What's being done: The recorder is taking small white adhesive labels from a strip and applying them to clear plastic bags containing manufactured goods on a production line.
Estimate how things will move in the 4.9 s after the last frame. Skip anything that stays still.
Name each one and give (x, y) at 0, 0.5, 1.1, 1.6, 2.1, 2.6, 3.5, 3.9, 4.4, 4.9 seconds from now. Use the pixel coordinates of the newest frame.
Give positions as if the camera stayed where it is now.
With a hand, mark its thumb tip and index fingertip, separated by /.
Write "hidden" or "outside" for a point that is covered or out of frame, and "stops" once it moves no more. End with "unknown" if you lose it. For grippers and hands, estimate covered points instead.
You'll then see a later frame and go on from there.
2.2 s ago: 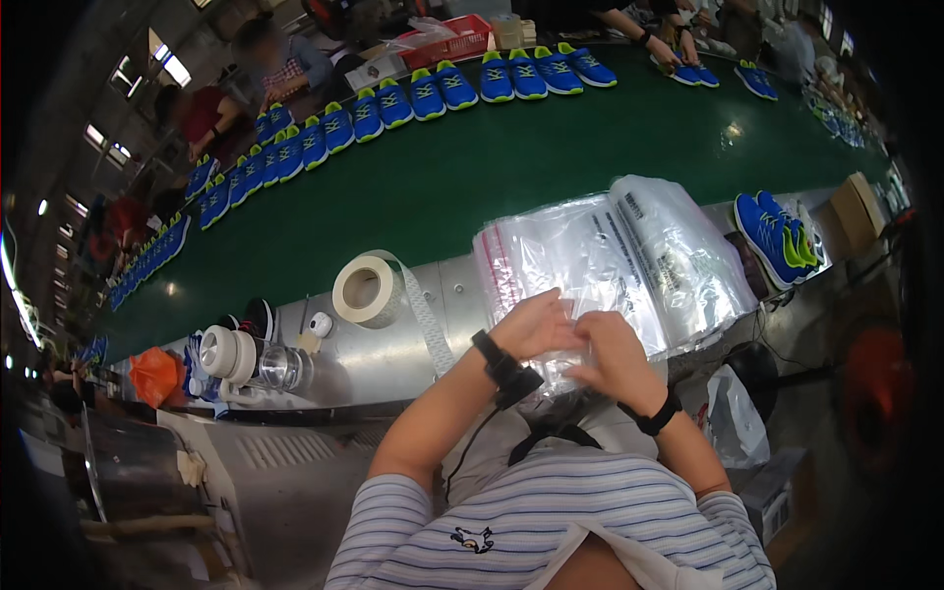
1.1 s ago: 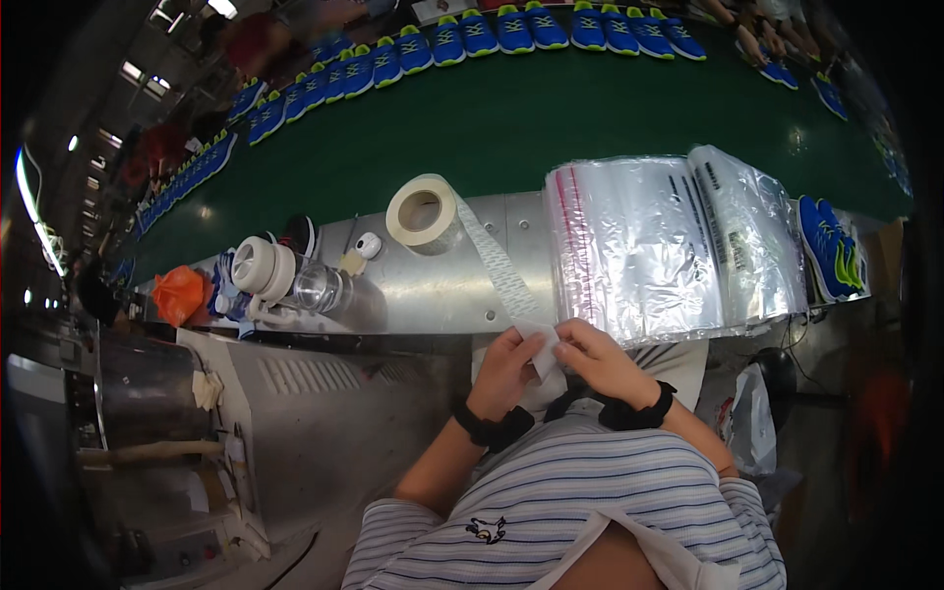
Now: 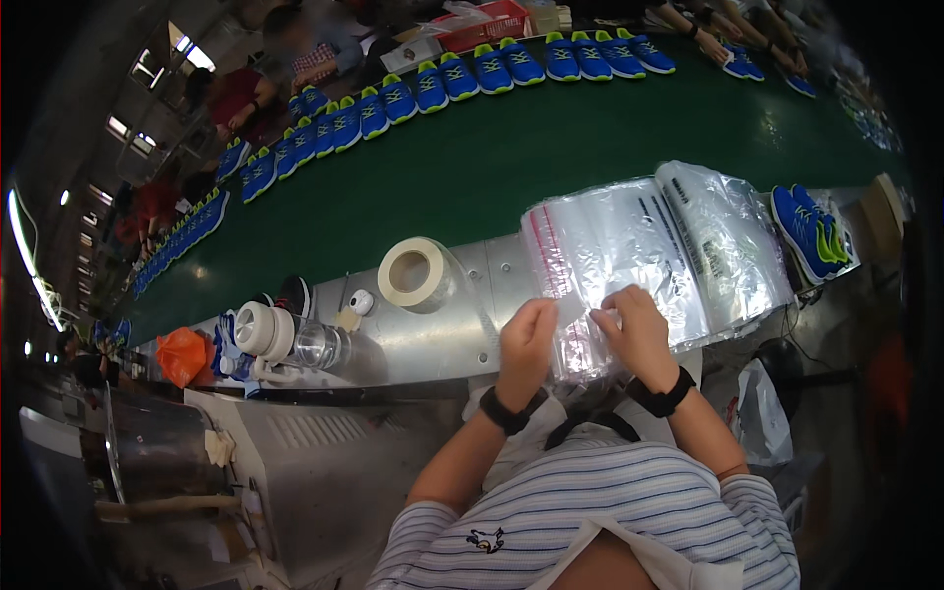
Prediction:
white label strip on a roll: (478, 307) (478, 307) (478, 307) (478, 307) (478, 307) (478, 307) (455, 343) (433, 354) (429, 331) (406, 352)
clear plastic bag: (612, 273) (612, 273) (612, 273) (612, 272) (688, 227) (718, 245) stops
small white label: (569, 308) (603, 282) hidden hidden hidden hidden hidden hidden hidden hidden
small white label: hidden hidden hidden hidden hidden hidden hidden hidden (490, 364) (584, 293)
left hand: (549, 310)/(558, 309) (585, 269)/(598, 278) (547, 292)/(566, 293) (569, 339)/(569, 326) (544, 354)/(545, 343) (578, 310)/(593, 325) (473, 390)/(471, 391) (495, 390)/(506, 386) (483, 369)/(490, 365) (560, 290)/(576, 282)
right hand: (596, 321)/(610, 312) (660, 287)/(661, 293) (613, 331)/(617, 317) (597, 345)/(605, 327) (729, 236)/(722, 246) (623, 296)/(616, 331) (605, 346)/(604, 342) (502, 374)/(498, 377) (500, 373)/(501, 370) (588, 320)/(605, 302)

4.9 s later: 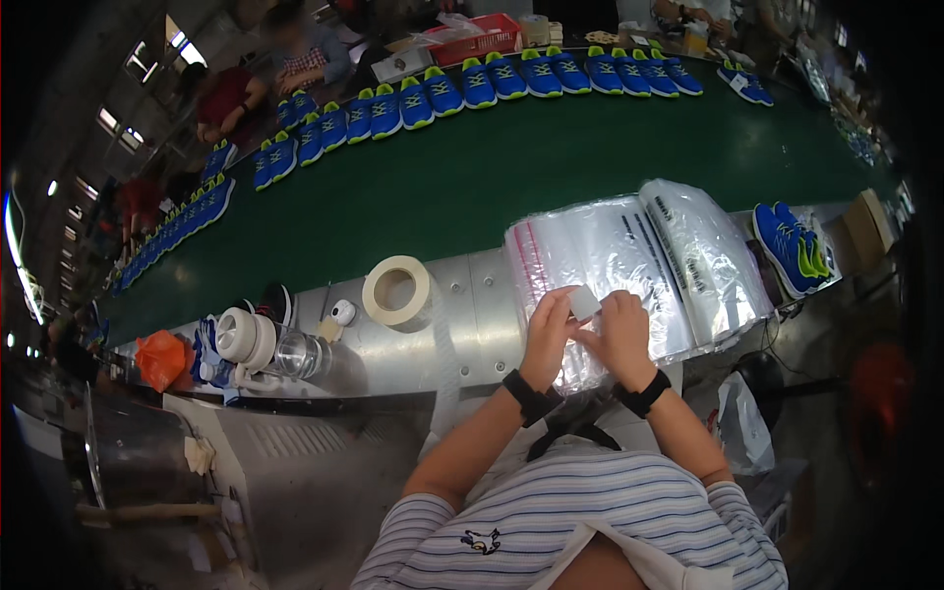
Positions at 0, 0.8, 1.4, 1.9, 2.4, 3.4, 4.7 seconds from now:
clear plastic bag: (593, 283) (593, 283) (593, 283) (599, 286) (716, 253) (703, 262) (703, 262)
small white label: (583, 302) (606, 306) (621, 302) hidden hidden hidden hidden
left hand: (561, 299)/(575, 292) (599, 295)/(606, 297) (603, 290)/(613, 284) (553, 337)/(559, 331) (432, 369)/(434, 363) (467, 386)/(452, 378) (592, 293)/(602, 293)
right hand: (585, 330)/(603, 312) (617, 330)/(624, 323) (632, 323)/(635, 320) (600, 331)/(604, 334) (782, 296)/(774, 307) (506, 387)/(506, 388) (625, 306)/(627, 308)

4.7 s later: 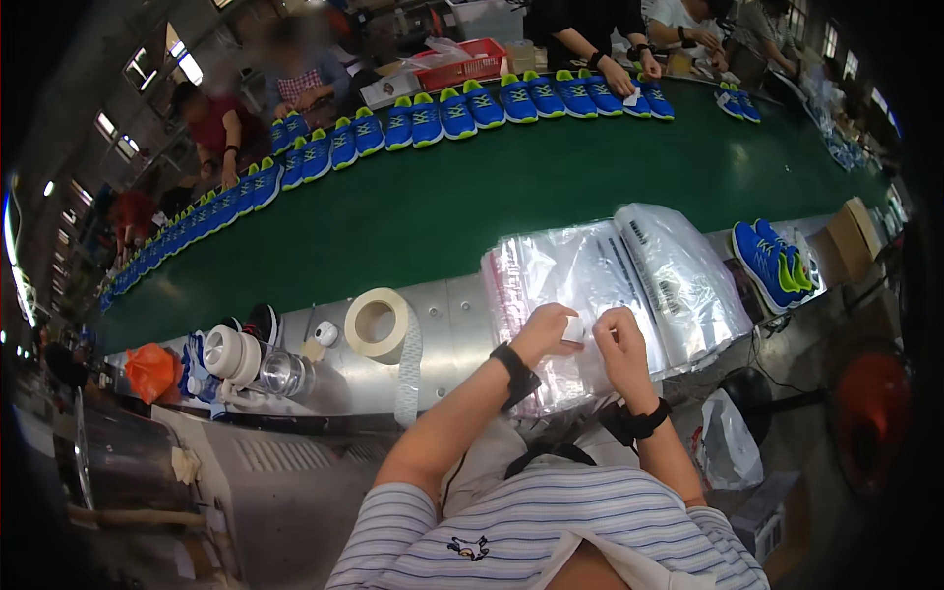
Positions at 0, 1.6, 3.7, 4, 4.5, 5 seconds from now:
white label strip on a roll: (410, 366) (439, 370) hidden hidden hidden (413, 381)
stack of clear plastic bags: (683, 283) (683, 283) (667, 280) (680, 280) (668, 269) (594, 257)
left hand: (567, 317)/(578, 317) (454, 418)/(460, 414) (602, 306)/(609, 312) (590, 310)/(597, 315) (588, 309)/(594, 314) (529, 264)/(563, 272)
right hand: (598, 329)/(600, 332) (553, 374)/(552, 370) (741, 324)/(702, 333) (757, 320)/(728, 311) (721, 294)/(732, 294) (624, 348)/(628, 330)

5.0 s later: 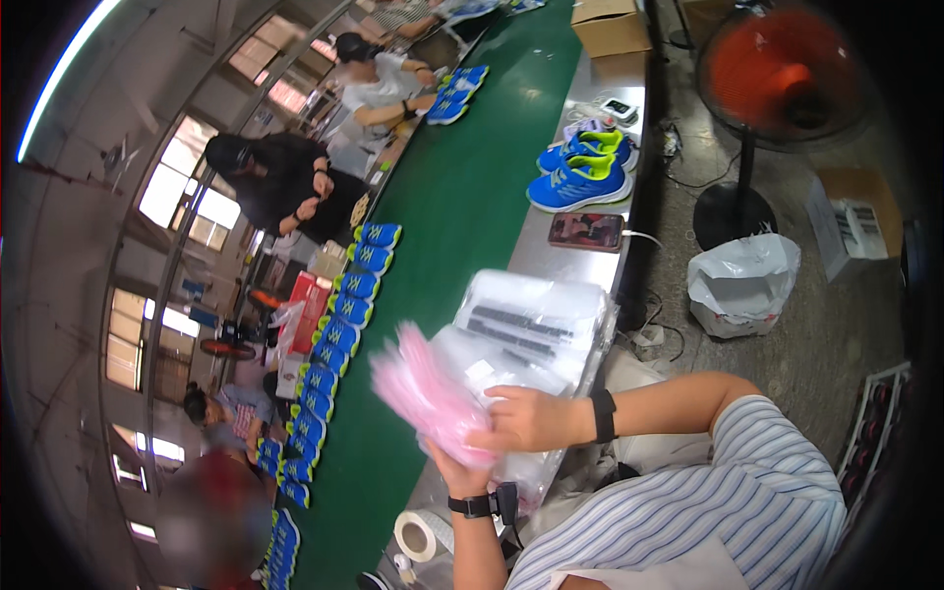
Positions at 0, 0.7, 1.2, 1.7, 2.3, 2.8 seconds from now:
stack of clear plastic bags: (443, 395) (481, 432) (486, 430) (482, 433) (489, 418) (489, 417)
left hand: (425, 434)/(456, 406) (484, 454)/(489, 441) (493, 451)/(488, 437) (473, 451)/(484, 437) (485, 455)/(478, 440) (484, 459)/(472, 444)
right hand: (498, 439)/(477, 439) (522, 447)/(496, 419) (516, 402)/(511, 396) (535, 450)/(507, 433) (534, 453)/(502, 439) (531, 455)/(499, 441)

